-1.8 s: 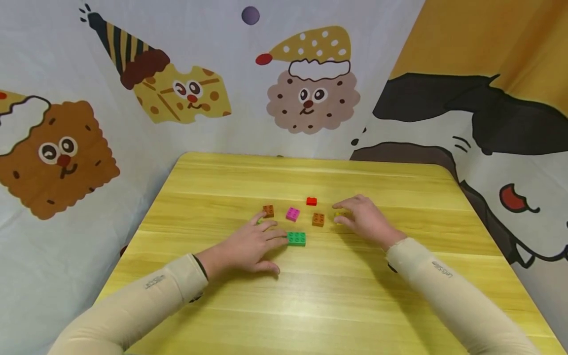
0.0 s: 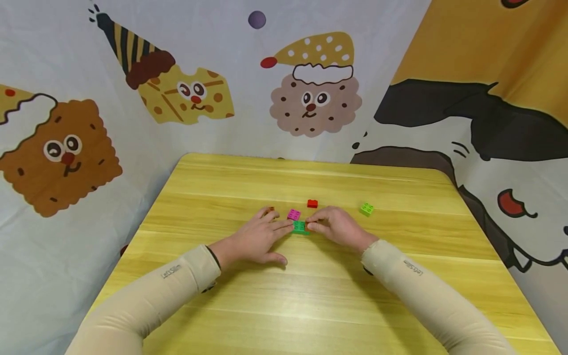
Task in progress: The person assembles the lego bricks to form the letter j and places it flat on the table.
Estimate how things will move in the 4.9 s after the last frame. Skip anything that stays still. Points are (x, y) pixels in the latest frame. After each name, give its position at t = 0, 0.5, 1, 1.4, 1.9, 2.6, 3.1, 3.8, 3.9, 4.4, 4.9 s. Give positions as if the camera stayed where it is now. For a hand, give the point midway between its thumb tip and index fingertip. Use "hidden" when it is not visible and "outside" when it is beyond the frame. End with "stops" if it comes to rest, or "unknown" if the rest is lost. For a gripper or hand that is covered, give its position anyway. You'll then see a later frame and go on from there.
lime green square lego brick: (256, 225) (256, 225) (256, 225) (256, 225) (283, 221) (289, 223) stops
right hand: (308, 227) (308, 226) (308, 227) (308, 227) (308, 227) (308, 227) (308, 226) (342, 203) (356, 199) (369, 203) (369, 214)

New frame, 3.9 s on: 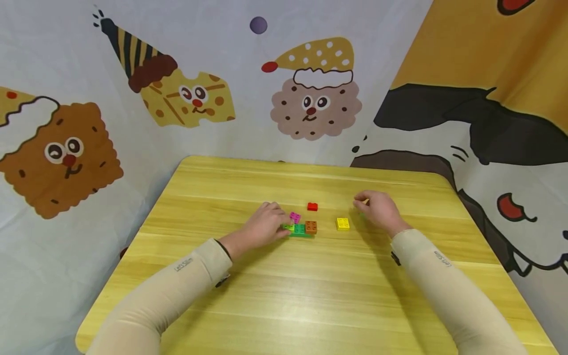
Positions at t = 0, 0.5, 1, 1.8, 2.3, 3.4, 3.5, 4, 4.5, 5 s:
lime green square lego brick: (366, 212) (365, 212) (366, 212) (362, 210) (349, 207) (312, 222) stops
right hand: (356, 202) (369, 206) (369, 217) (367, 214) (352, 210) (316, 228) (315, 228) (312, 215) (310, 220) (309, 220)

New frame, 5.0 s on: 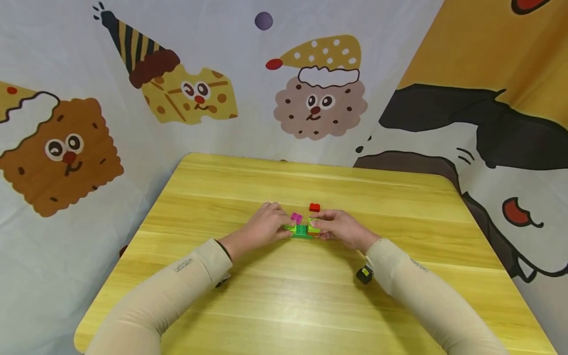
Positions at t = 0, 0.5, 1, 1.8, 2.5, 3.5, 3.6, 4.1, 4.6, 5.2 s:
yellow square lego brick: hidden hidden hidden (344, 225) (343, 223) (315, 219) stops
right hand: (312, 221) (312, 220) (328, 211) (349, 224) (347, 226) (319, 221) (319, 220) (319, 213) (316, 220) (317, 220)

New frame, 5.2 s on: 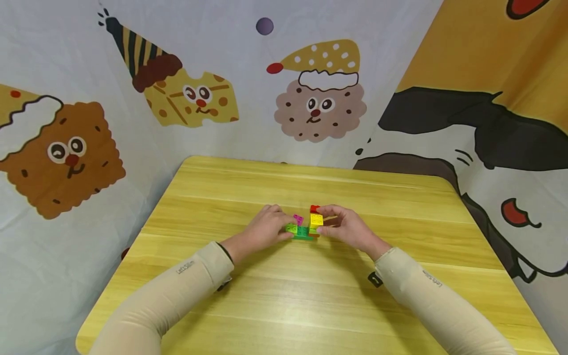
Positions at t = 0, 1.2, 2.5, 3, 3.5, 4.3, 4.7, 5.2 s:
left hand: (297, 232) (299, 229) (319, 228) (316, 230) (317, 230) (317, 231) (317, 231) (285, 204)

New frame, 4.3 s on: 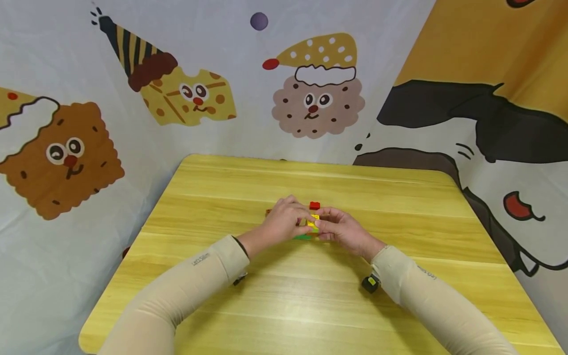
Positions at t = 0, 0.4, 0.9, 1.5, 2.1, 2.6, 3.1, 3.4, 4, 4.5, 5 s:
brown square lego brick: (268, 213) (268, 213) (268, 213) (271, 214) (271, 213) (271, 215) (271, 215) (271, 215) (282, 205) (308, 215) (311, 217)
left hand: (316, 228) (315, 228) (284, 201) (276, 216) (276, 217) (275, 217) (275, 217) (275, 216) (286, 206) (312, 217) (315, 218)

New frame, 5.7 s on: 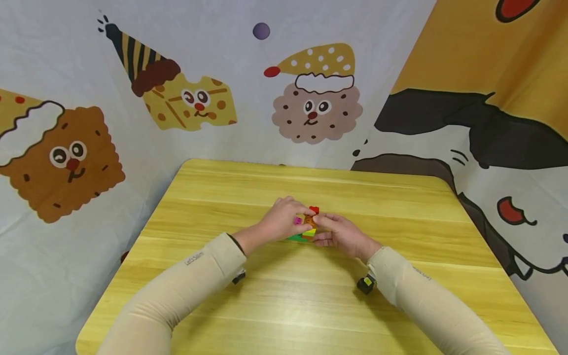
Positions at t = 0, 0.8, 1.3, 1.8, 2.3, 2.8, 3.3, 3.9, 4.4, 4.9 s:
magenta square lego brick: (296, 221) (296, 221) (296, 221) (296, 221) (290, 217) (277, 211) (281, 206) (309, 211) stops
left hand: (315, 223) (314, 223) (313, 223) (292, 214) (292, 215) (279, 214) (284, 210) (311, 214) (314, 218) (313, 219)

